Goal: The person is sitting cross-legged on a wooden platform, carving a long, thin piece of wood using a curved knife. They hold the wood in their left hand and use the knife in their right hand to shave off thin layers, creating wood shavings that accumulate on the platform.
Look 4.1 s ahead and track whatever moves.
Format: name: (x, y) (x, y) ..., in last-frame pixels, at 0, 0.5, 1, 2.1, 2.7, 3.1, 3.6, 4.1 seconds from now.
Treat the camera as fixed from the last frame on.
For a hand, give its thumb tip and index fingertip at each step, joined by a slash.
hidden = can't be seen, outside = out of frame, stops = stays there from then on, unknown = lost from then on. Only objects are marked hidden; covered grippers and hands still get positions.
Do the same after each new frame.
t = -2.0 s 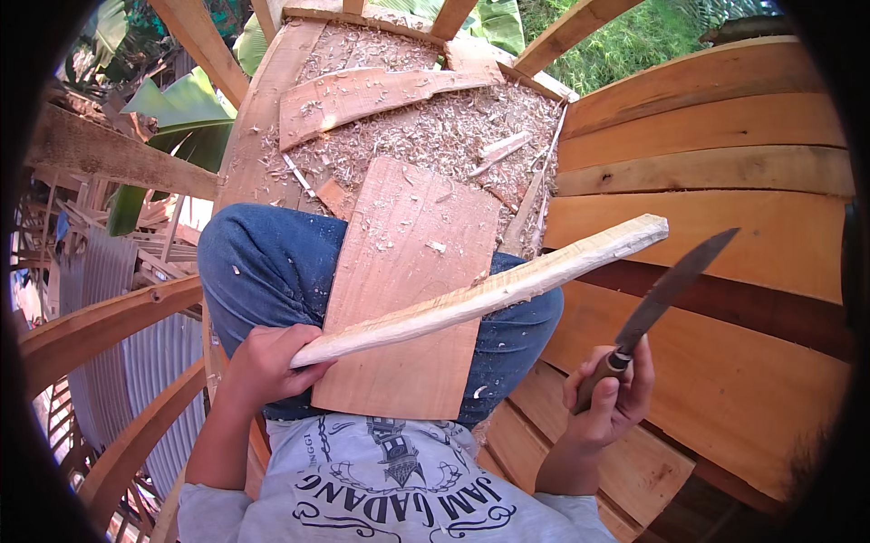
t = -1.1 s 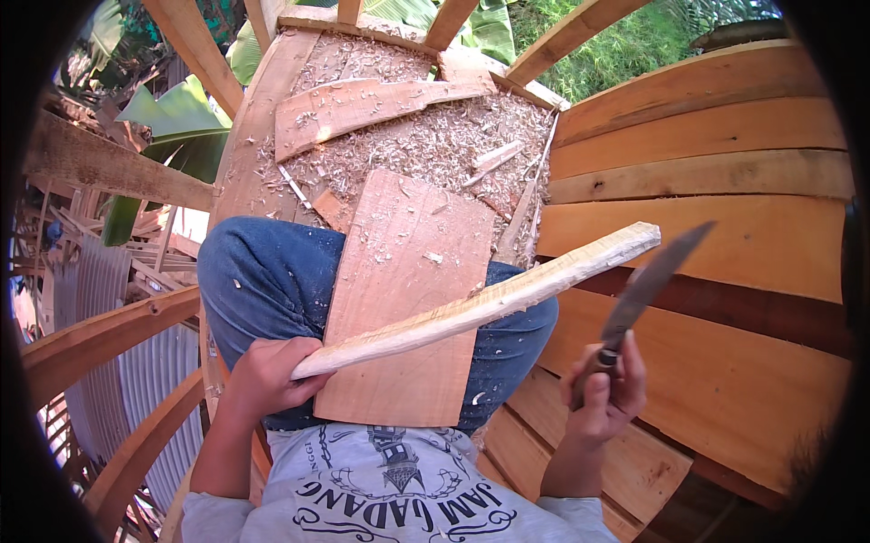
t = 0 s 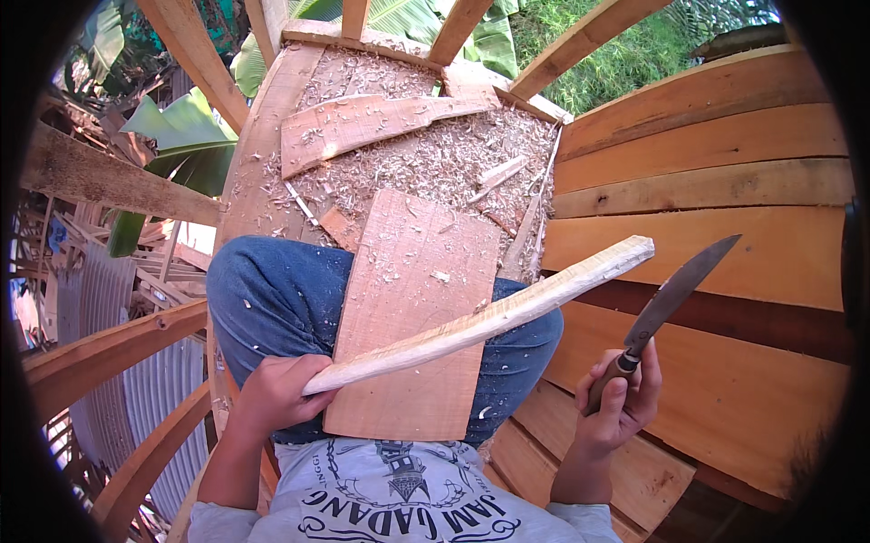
long pale wooden stick: (483, 323) (483, 320) (477, 327) (472, 314) (469, 309) (482, 318) (477, 309) (472, 314)
curved knife with wooden handle: (654, 314) (650, 325) (600, 314) (664, 297) (521, 317) (620, 317) (477, 352) (516, 330)
right hand: (579, 390)/(608, 346) (591, 387)/(615, 342) (577, 382)/(599, 338) (565, 368)/(583, 327) (570, 381)/(595, 340) (554, 388)/(573, 345) (517, 397)/(522, 359) (541, 390)/(557, 354)

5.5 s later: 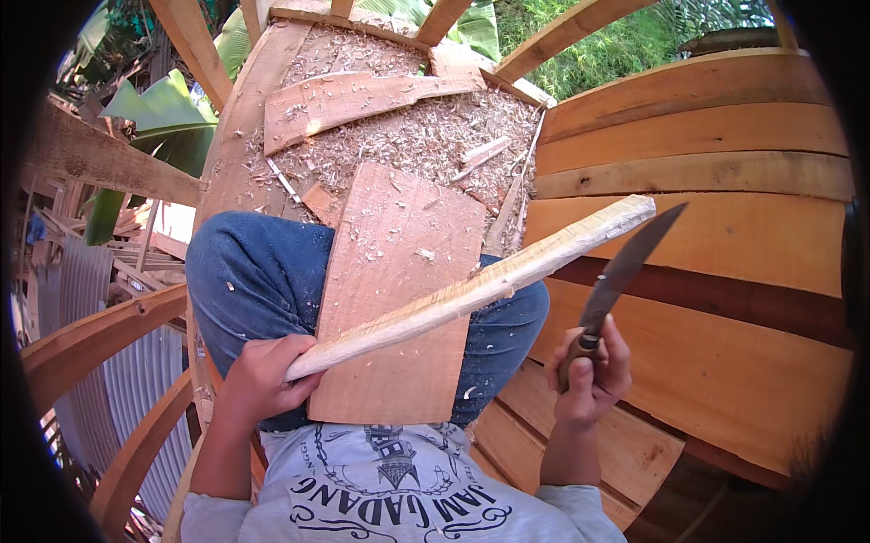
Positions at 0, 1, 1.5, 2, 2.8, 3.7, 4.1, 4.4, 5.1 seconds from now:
long pale wooden stick: (472, 292) (455, 280) (456, 277) (459, 277) (458, 276) (451, 279) (457, 272) (451, 268) (457, 272)
curved knife with wooden handle: (606, 291) (525, 284) (512, 289) (571, 282) (600, 278) (535, 276) (630, 284) (502, 276) (413, 351)
right hand: (546, 360)/(564, 319) (540, 352)/(552, 314) (547, 355)/(563, 312) (573, 348)/(594, 305) (581, 344)/(605, 299) (535, 346)/(555, 300) (554, 345)/(579, 299) (542, 346)/(561, 304) (462, 387)/(459, 354)

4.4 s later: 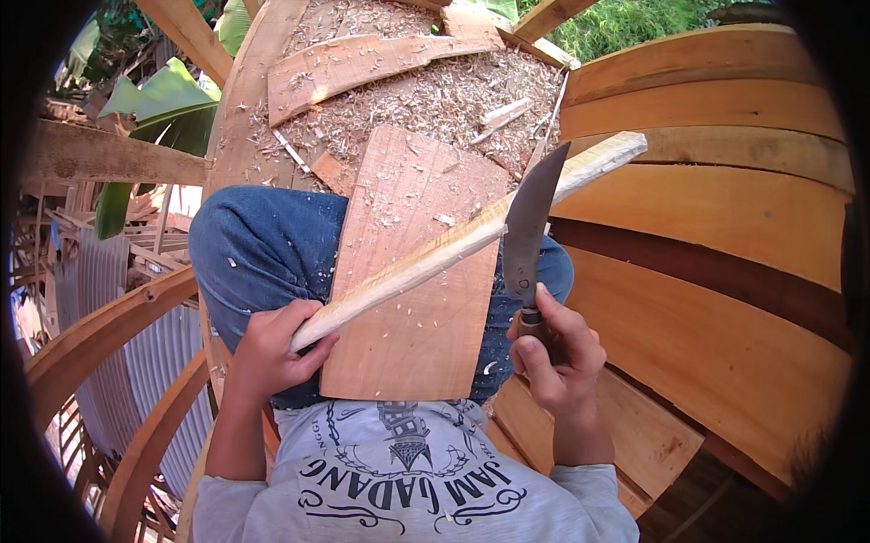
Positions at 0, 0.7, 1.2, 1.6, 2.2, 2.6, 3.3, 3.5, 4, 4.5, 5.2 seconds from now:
long pale wooden stick: (466, 239) (472, 244) (471, 247) (466, 240) (457, 205) (483, 180) (469, 188) (488, 188) (485, 199) (484, 216) (482, 223)
curved knife with wooden handle: (521, 250) (424, 331) (554, 262) (516, 259) (522, 294) (444, 334) (478, 311) (456, 321) (478, 311) (507, 302) (544, 292)
left hand: (332, 339)/(322, 315) (333, 341)/(324, 317) (332, 341)/(324, 316) (333, 338)/(323, 316) (342, 351)/(326, 321) (370, 376)/(349, 337) (389, 405)/(364, 373) (408, 408)/(378, 357) (401, 404)/(379, 378) (391, 395)/(368, 368) (389, 408)/(363, 375)
right hand: (564, 328)/(585, 283) (477, 370)/(473, 336) (554, 339)/(580, 289) (516, 339)/(528, 296) (508, 329)/(540, 308) (457, 357)/(490, 346) (502, 328)/(525, 325) (461, 342)/(511, 335) (507, 321)/(534, 323) (544, 312)/(557, 317) (528, 325)/(564, 334)

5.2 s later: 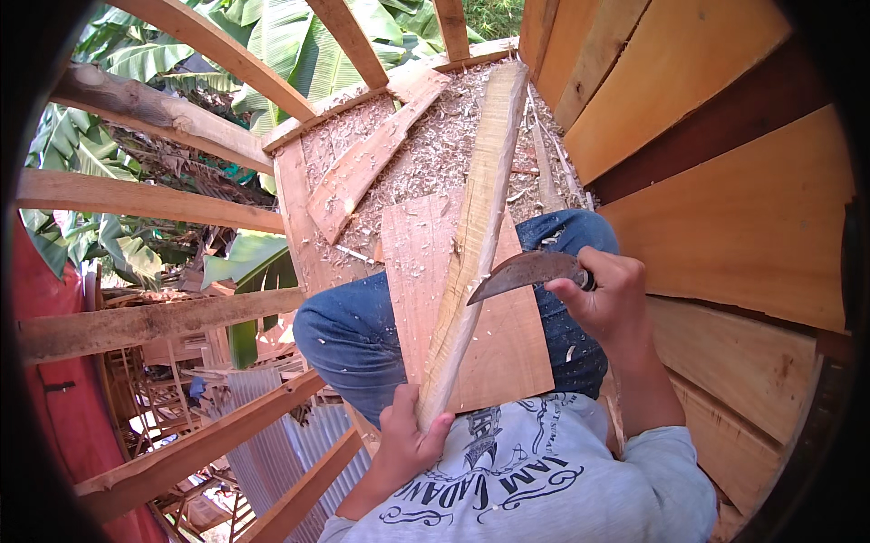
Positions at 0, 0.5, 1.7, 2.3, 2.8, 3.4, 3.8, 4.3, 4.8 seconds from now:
long pale wooden stick: (476, 238) (498, 253) (499, 257) (504, 254) (490, 249) (492, 250) (485, 248) (506, 247) (503, 246)
curved knife with wooden handle: (537, 267) (504, 314) (540, 226) (532, 232) (544, 215) (536, 231) (486, 330) (498, 331) (490, 326)
right hand: (528, 303)/(588, 295) (505, 331)/(563, 315) (531, 259)/(561, 257) (522, 285)/(554, 272) (538, 281)/(564, 279) (532, 272)/(552, 266) (506, 320)/(537, 298) (526, 289)/(549, 283) (523, 280)/(542, 278)

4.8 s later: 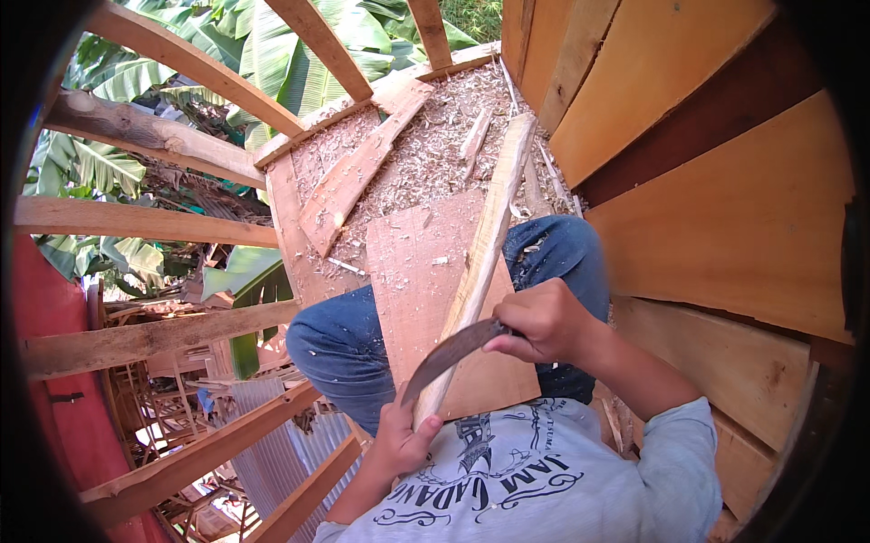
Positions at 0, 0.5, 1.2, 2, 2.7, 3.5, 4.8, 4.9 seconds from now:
long pale wooden stick: (483, 258) (516, 284) (495, 275) (453, 300) (443, 310) (445, 311) (441, 306) (442, 304)
curved knife with wooden handle: (468, 339) (540, 265) (527, 220) (476, 279) (457, 316) (428, 373) (460, 287) (462, 287)
left hand: (438, 416)/(427, 401) (448, 420)/(433, 406) (443, 421)/(433, 408) (406, 424)/(393, 413) (409, 425)/(402, 403) stops
right hand: (498, 294)/(520, 290) (527, 270)/(540, 274) (533, 249)/(551, 261) (499, 334)/(502, 304) (489, 351)/(487, 328) (470, 383)/(462, 359) (488, 344)/(482, 330) (488, 346)/(484, 330)

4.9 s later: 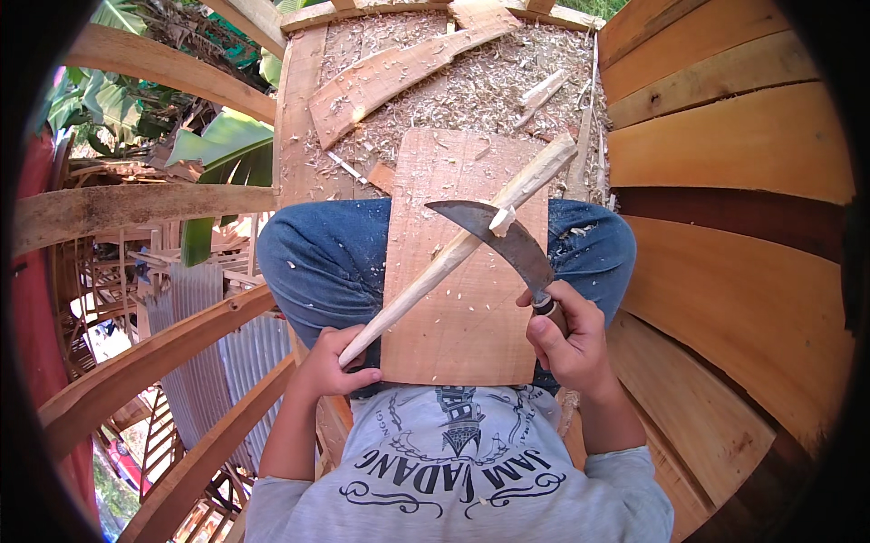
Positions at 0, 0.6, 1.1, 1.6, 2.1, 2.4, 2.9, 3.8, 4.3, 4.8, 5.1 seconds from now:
curved knife with wooden handle: (515, 244) (527, 232) (436, 319) (517, 241) (435, 324) (528, 235) (466, 292) (464, 289) (445, 309) (498, 263) (447, 307)
right hand: (523, 322)/(522, 301) (540, 307)/(537, 292) (482, 347)/(482, 325) (518, 306)/(537, 275) (484, 352)/(484, 324) (530, 309)/(531, 294) (495, 347)/(494, 320) (512, 327)/(510, 306) (496, 341)/(495, 313) (517, 319)/(526, 291) (507, 329)/(507, 305)

